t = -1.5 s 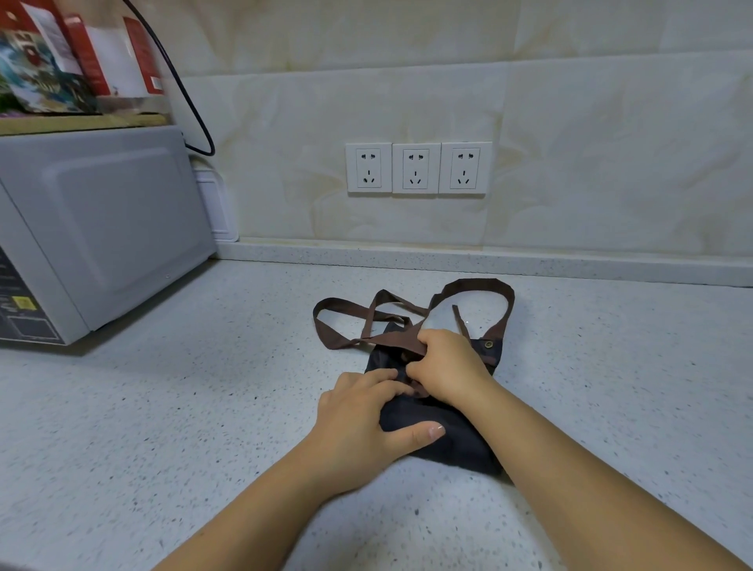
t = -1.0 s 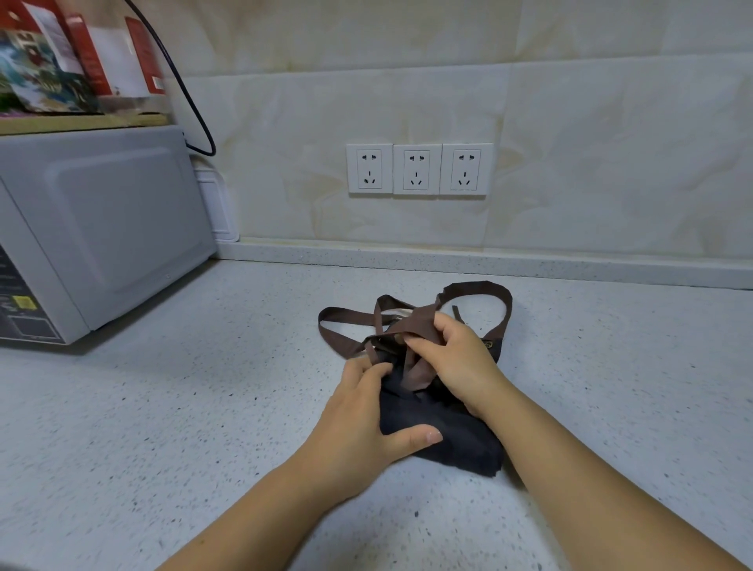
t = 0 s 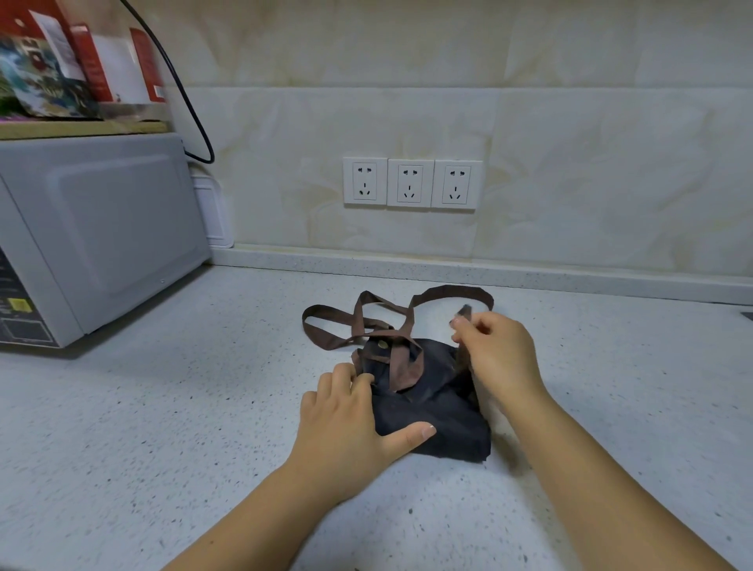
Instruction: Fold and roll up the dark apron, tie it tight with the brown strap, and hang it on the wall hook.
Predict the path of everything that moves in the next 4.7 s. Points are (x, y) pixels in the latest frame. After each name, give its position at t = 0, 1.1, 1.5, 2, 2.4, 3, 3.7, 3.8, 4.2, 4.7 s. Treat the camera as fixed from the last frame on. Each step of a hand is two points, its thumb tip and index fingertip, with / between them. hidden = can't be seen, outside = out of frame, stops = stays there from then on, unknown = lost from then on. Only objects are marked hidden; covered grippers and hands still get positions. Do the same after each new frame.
dark apron with brown straps: (424, 397) (409, 395) (404, 394) (422, 387) (428, 376) (435, 378) (434, 386) (434, 387) (439, 379) (444, 382)
left hand: (428, 431)/(379, 373) (373, 381)/(357, 386) (286, 360)/(277, 354) (418, 393)/(414, 387) (403, 339)/(392, 351) (445, 375)/(419, 373) (448, 366)/(424, 356) (431, 353)/(426, 342) (425, 347)/(425, 347) (477, 409)/(428, 375)
right hand: (460, 315)/(458, 340) (423, 389)/(441, 417) (417, 382)/(438, 401) (428, 387)/(442, 396) (445, 361)/(465, 368) (458, 377)/(466, 386) (455, 360)/(457, 370) (458, 366)/(455, 375) (458, 355)/(475, 360) (521, 352)/(532, 330)

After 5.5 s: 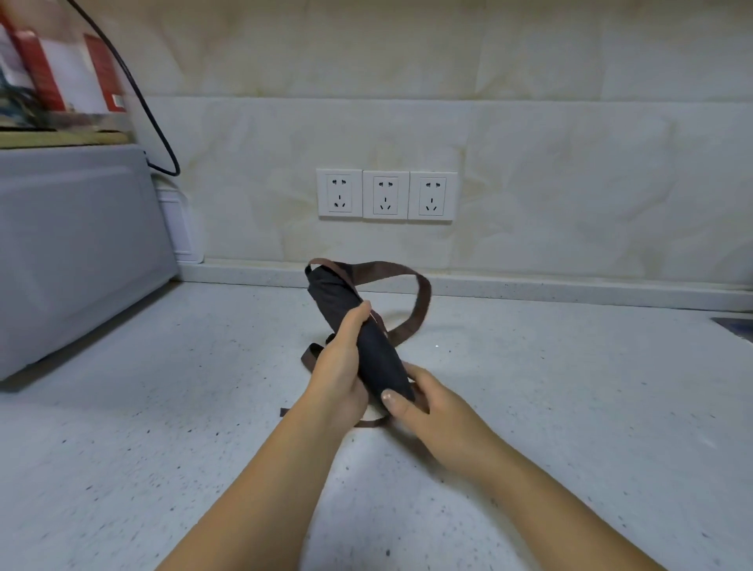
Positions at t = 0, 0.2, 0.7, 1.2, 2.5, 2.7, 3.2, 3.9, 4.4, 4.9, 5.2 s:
dark apron with brown straps: (365, 336) (352, 330) (323, 332) (374, 339) (422, 356) (419, 353) (425, 379) (421, 369) (433, 375) (426, 388) (423, 379)
left hand: (375, 303)/(383, 325) (365, 299)/(376, 316) (324, 297)/(330, 320) (402, 326)/(397, 338) (458, 368)/(427, 351) (450, 369)/(409, 355) (449, 390)/(412, 361) (450, 384)/(433, 333) (456, 366)/(456, 376) (436, 354)/(451, 381) (429, 332)/(440, 369)
right hand: (385, 391)/(390, 354) (393, 392)/(392, 363) (400, 379)/(408, 417) (446, 342)/(447, 372) (465, 316)/(461, 303) (506, 301)/(491, 320) (445, 352)/(435, 351) (515, 360)/(494, 346) (441, 376)/(425, 337) (443, 372)/(431, 373) (443, 355)/(440, 380)

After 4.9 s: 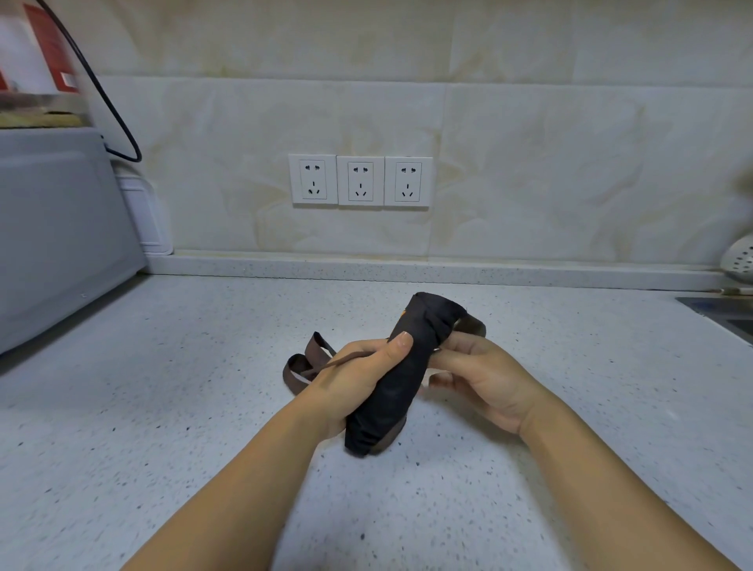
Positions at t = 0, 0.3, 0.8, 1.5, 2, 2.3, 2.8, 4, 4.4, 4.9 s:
dark apron with brown straps: (401, 373) (398, 364) (383, 366) (406, 358) (404, 399) (403, 401) (399, 402) (394, 394) (396, 395) (399, 381)
left hand: (410, 339)/(426, 366) (403, 317)/(415, 354) (387, 312)/(368, 336) (393, 332)/(402, 328) (398, 348)/(419, 322) (398, 350)/(412, 339) (406, 341)/(419, 346) (401, 355)/(400, 352) (407, 356)/(402, 357) (385, 348)/(376, 355)
right hand: (418, 356)/(406, 358) (418, 340)/(416, 365) (385, 351)/(413, 389) (409, 351)/(433, 380) (407, 360)/(403, 360) (411, 365)/(416, 339) (411, 350)/(406, 340) (418, 361)/(397, 348) (420, 356)/(419, 364) (444, 355)/(442, 374)

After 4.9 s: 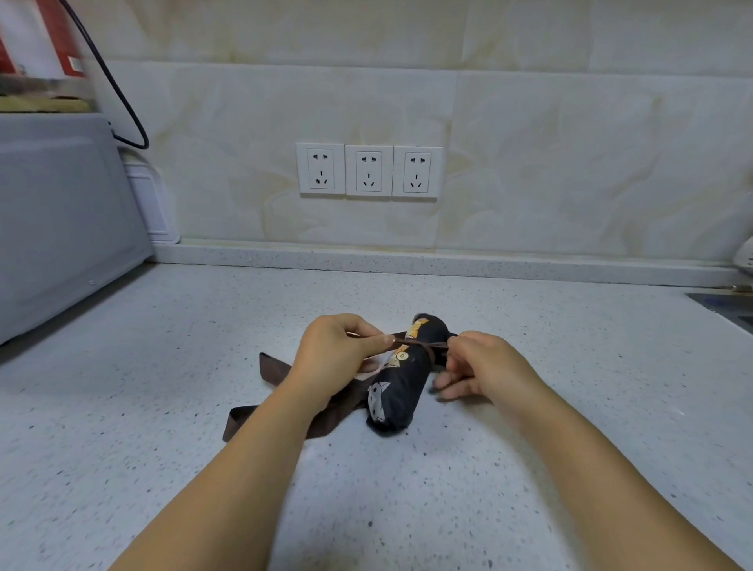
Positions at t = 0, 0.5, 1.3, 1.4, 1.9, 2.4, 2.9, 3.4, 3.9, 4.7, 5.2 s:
dark apron with brown straps: (407, 372) (408, 373) (402, 377) (398, 384) (393, 393) (394, 391) (392, 390) (393, 393) (394, 393) (397, 391) (387, 394)
left hand: (393, 339)/(384, 346) (388, 335)/(386, 340) (414, 340)/(420, 337) (416, 339)/(416, 328) (413, 349)/(432, 355) (420, 338)/(425, 360) (407, 339)/(419, 348) (404, 366)/(411, 360) (398, 351)/(407, 342) (413, 355)/(404, 357) (393, 358)/(386, 365)
right hand: (453, 347)/(451, 366) (456, 342)/(454, 365) (431, 356)/(424, 352) (426, 355)/(420, 351) (414, 351)/(411, 342) (430, 337)/(422, 338) (421, 351)/(422, 360) (424, 359)/(404, 345) (422, 354)/(395, 359) (417, 358)/(409, 361) (419, 363)/(405, 363)

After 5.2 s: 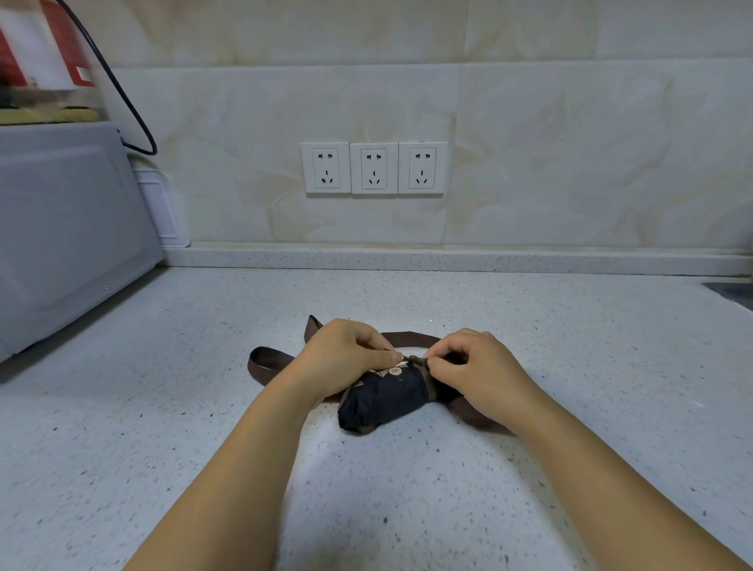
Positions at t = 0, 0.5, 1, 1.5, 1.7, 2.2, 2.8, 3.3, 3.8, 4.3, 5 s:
dark apron with brown straps: (398, 391) (394, 396) (394, 397) (391, 363) (357, 314) (360, 296) (329, 330) (325, 354) (315, 344) (354, 387) (154, 218)
left hand: (403, 355)/(396, 362) (401, 356)/(391, 360) (393, 339)/(392, 346) (411, 357)/(414, 335) (360, 288)/(382, 300) (354, 271)/(395, 279) (334, 309)/(342, 322) (328, 325)/(313, 285) (409, 361)/(410, 335) (401, 330)/(411, 334) (147, 83)/(159, 83)
right hand: (429, 360)/(415, 360) (408, 353)/(400, 358) (429, 344)/(409, 351) (469, 305)/(442, 304) (454, 310)/(418, 327) (369, 391)/(366, 367) (489, 326)/(474, 313) (398, 431)/(404, 325) (433, 359)/(432, 323) (457, 338)/(450, 330) (172, 76)/(160, 55)

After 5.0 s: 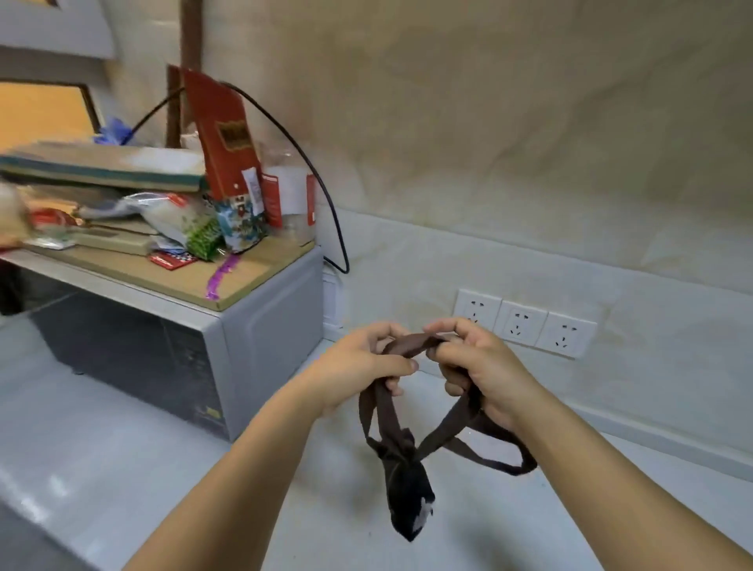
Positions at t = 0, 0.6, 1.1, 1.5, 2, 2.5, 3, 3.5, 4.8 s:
dark apron with brown straps: (408, 485) outside outside hidden hidden hidden hidden hidden hidden
left hand: (409, 363)/(409, 348) (1, 171)/(21, 174) outside unknown
right hand: (421, 350)/(413, 327) (9, 173)/outside outside unknown

